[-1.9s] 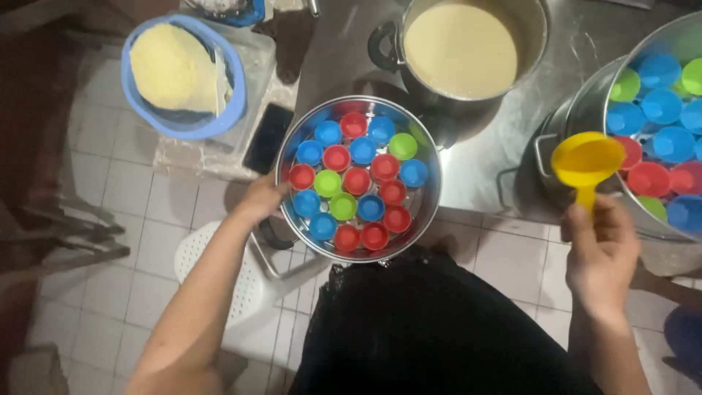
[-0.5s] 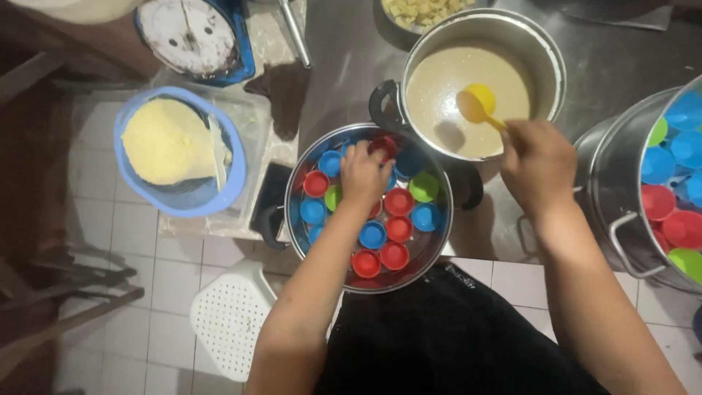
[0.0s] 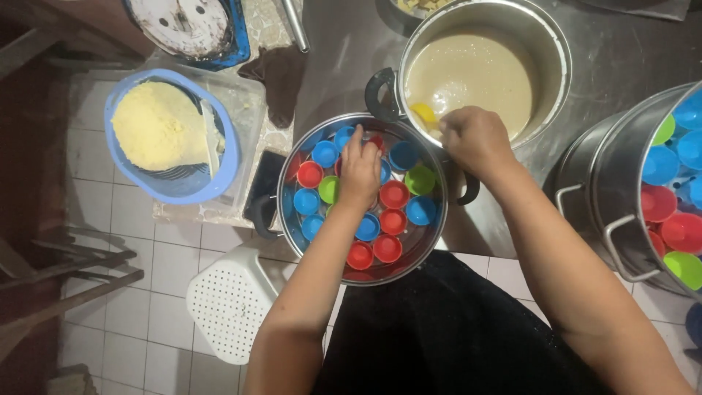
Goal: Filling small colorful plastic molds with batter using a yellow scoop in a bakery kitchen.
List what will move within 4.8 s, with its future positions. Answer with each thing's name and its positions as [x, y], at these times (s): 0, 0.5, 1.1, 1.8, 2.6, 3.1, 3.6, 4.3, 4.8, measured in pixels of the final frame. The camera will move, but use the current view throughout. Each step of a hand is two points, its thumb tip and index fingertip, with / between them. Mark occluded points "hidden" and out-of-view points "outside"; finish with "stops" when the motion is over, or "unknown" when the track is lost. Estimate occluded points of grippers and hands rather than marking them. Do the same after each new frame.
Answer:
yellow plastic scoop: [428, 116] [436, 101] [424, 112] [440, 98] [436, 114] [436, 106] [426, 116] [420, 130] [457, 94]
small red plastic mold: [374, 144] [374, 144] [395, 130] [388, 134] [373, 141] stops
small blue plastic mold: [404, 155] [404, 155] [404, 155] [404, 155] [404, 155] [403, 151] [392, 146] [394, 150] [396, 150]
left hand: [378, 153]/[374, 154] [378, 163]/[365, 169] [418, 152]/[373, 112] [406, 151]/[364, 116] [384, 151]/[364, 134] [399, 170]/[397, 141] [399, 165]/[377, 127] [408, 167]/[374, 122] [402, 165]/[386, 134]
right hand: [449, 128]/[441, 123] [474, 104]/[472, 102] [467, 122]/[469, 115] [486, 122]/[482, 127] [464, 117]/[460, 115] [479, 109]/[477, 112] [473, 123]/[471, 125] [466, 142]/[462, 142] [492, 105]/[484, 102]

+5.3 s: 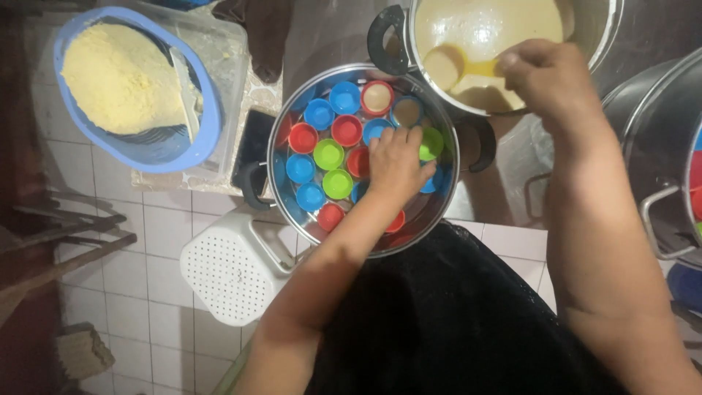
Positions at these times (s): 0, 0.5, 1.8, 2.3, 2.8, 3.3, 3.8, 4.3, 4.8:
yellow plastic scoop: [453, 66] [455, 57] [460, 96] [481, 55] [455, 69] [459, 58] [451, 104] [451, 114] [492, 61]
small green plastic mold: [429, 143] [428, 142] [425, 119] [427, 138] stops
small blue plastic mold: [431, 179] [431, 179] [431, 179] [431, 179] [427, 176] [418, 161] [413, 133] [419, 135] [416, 145]
left hand: [433, 163]/[417, 134] [436, 158]/[414, 138] [437, 138]/[392, 81] [433, 153]/[417, 112] [422, 199]/[420, 182] [416, 181]/[411, 183] [423, 152]/[396, 121] [430, 156]/[397, 108] [419, 167]/[398, 128]
right hand: [505, 60]/[496, 63] [511, 63]/[513, 75] [514, 114]/[508, 123] [519, 67]/[513, 63] [504, 62]/[497, 66] [514, 58]/[513, 72] [516, 112]/[508, 110] [517, 136]/[507, 134] [547, 96]/[539, 90]

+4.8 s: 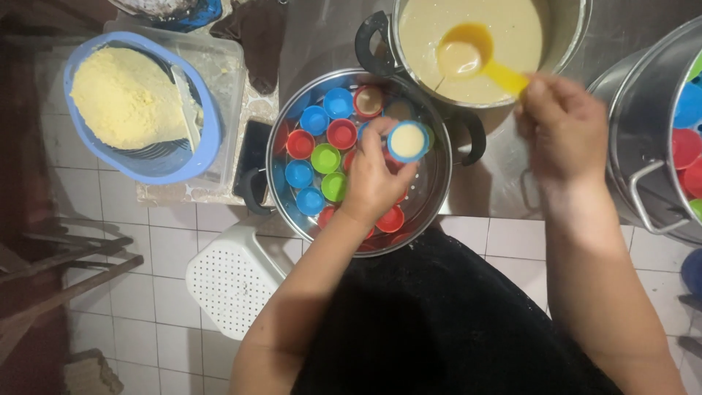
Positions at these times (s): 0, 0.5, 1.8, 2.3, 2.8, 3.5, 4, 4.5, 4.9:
yellow plastic scoop: [474, 56] [486, 54] [484, 82] [486, 83] [483, 74] [480, 73] [482, 72] [488, 81] [488, 84]
small blue plastic mold: [408, 140] [420, 178] stops
left hand: [414, 163]/[391, 126] [419, 197]/[418, 159] [510, 16]/[503, 27] [515, 18]/[506, 28] [518, 6]/[529, 23] outside [456, 27]/[468, 3] [507, 35]/[512, 36] [504, 37]/[511, 40]
right hand: [529, 83]/[522, 80] [526, 82]/[518, 79] [503, 97]/[498, 88] [505, 98]/[498, 90] [508, 93]/[501, 87] [502, 96]/[500, 86] [505, 97]/[502, 87] [503, 99]/[498, 91] [503, 98]/[498, 91]

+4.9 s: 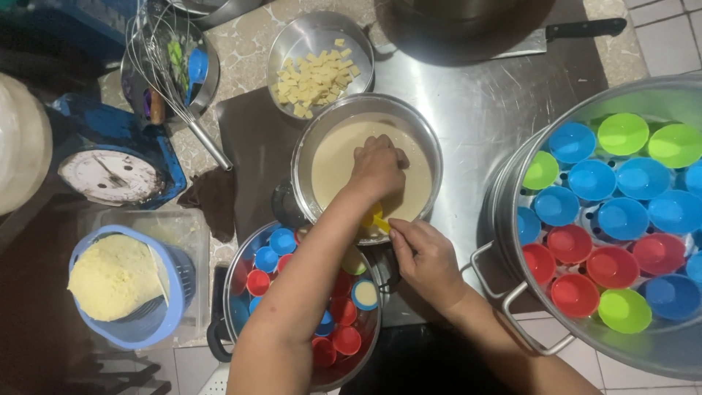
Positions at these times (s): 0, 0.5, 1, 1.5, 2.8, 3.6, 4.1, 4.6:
yellow plastic scoop: [376, 221] [379, 223] [367, 213] [368, 214] [376, 207] [350, 212] stops
small red plastic mold: [343, 311] [343, 311] [343, 311] [343, 311] [343, 311] [343, 311] [354, 308] [362, 318]
left hand: [392, 169]/[402, 167] [405, 167]/[405, 170] [378, 162]/[385, 162] [301, 178]/[295, 176] [237, 205]/[235, 197] [346, 331]/[338, 315] [365, 324]/[363, 315] [362, 324]/[351, 297]
right hand: [391, 230]/[388, 223] [392, 229]/[387, 223] [390, 230]/[388, 222] [395, 226]/[392, 218] [408, 227]/[403, 219] [371, 204]/[373, 202] stops

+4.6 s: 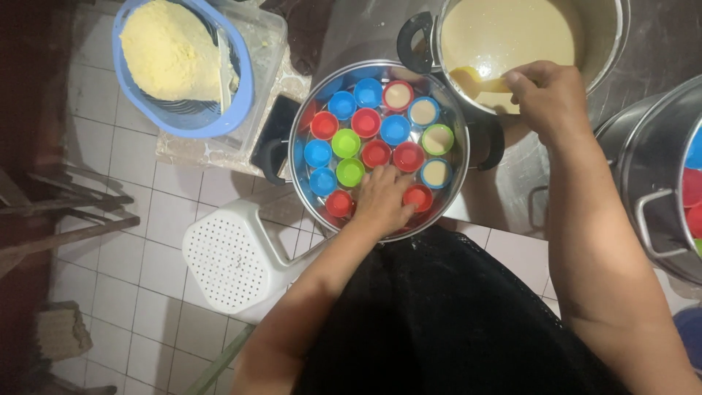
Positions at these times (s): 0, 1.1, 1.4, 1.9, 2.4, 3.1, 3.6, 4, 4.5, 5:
yellow plastic scoop: [473, 81] [472, 60] [464, 72] [467, 54] [466, 69] [468, 75] [501, 71] [493, 76] [493, 80] [494, 70]
small red plastic mold: [417, 199] [410, 155] [407, 143] [408, 106] [434, 95] [432, 98] [415, 185] [420, 203] stops
left hand: [416, 204]/[413, 176] [416, 176]/[402, 139] [417, 164]/[403, 125] [416, 132]/[389, 75] [440, 120]/[415, 53] [442, 122]/[411, 54] [416, 198]/[419, 156] [416, 212]/[423, 175] [415, 212]/[420, 173] [383, 185]/[387, 167]
right hand: [513, 76]/[505, 81] [529, 60]/[527, 55] [494, 65]/[492, 59] [525, 51]/[517, 53] [536, 80]/[530, 73] [531, 96]/[522, 92] [545, 90]/[544, 82] [534, 96]/[528, 90] [533, 100]/[524, 95] [520, 79]/[520, 72]

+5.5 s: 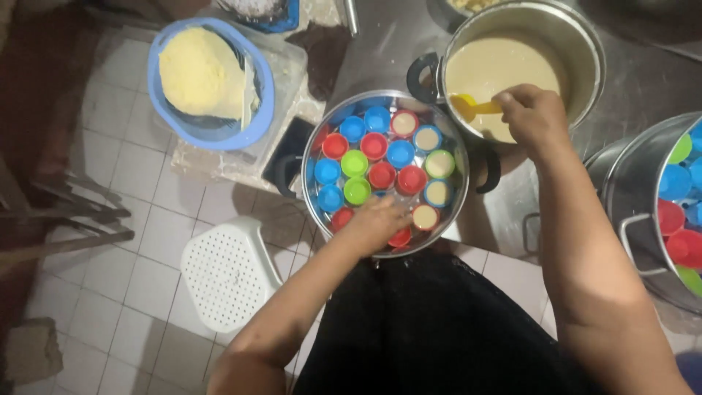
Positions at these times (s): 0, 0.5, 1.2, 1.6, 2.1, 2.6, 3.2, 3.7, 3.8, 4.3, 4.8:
yellow plastic scoop: [469, 106] [472, 95] [460, 118] [458, 121] [497, 92] [480, 105] [475, 118] [394, 212] [389, 215] [384, 222] [483, 119]
small red plastic mold: [399, 235] [399, 229] [430, 139] [430, 141] [402, 214] [401, 228] stops
left hand: [396, 227]/[414, 218] [391, 243]/[409, 216] [439, 158]/[412, 103] [439, 158]/[409, 102] [402, 229]/[409, 181] [397, 238]/[415, 194] [333, 221]/[344, 203] [292, 229]/[277, 216] [288, 226]/[276, 213] [284, 201]/[277, 186] [281, 203]/[273, 186]
right hand: [502, 96]/[502, 96] [525, 92]/[517, 91] [525, 131]/[515, 130] [519, 134]/[509, 132] [534, 99]/[524, 97] [529, 98]/[521, 98] [529, 124]/[526, 119] [444, 212]/[440, 208] [436, 220]/[431, 214] [429, 238]/[421, 230] [527, 156]/[532, 170]

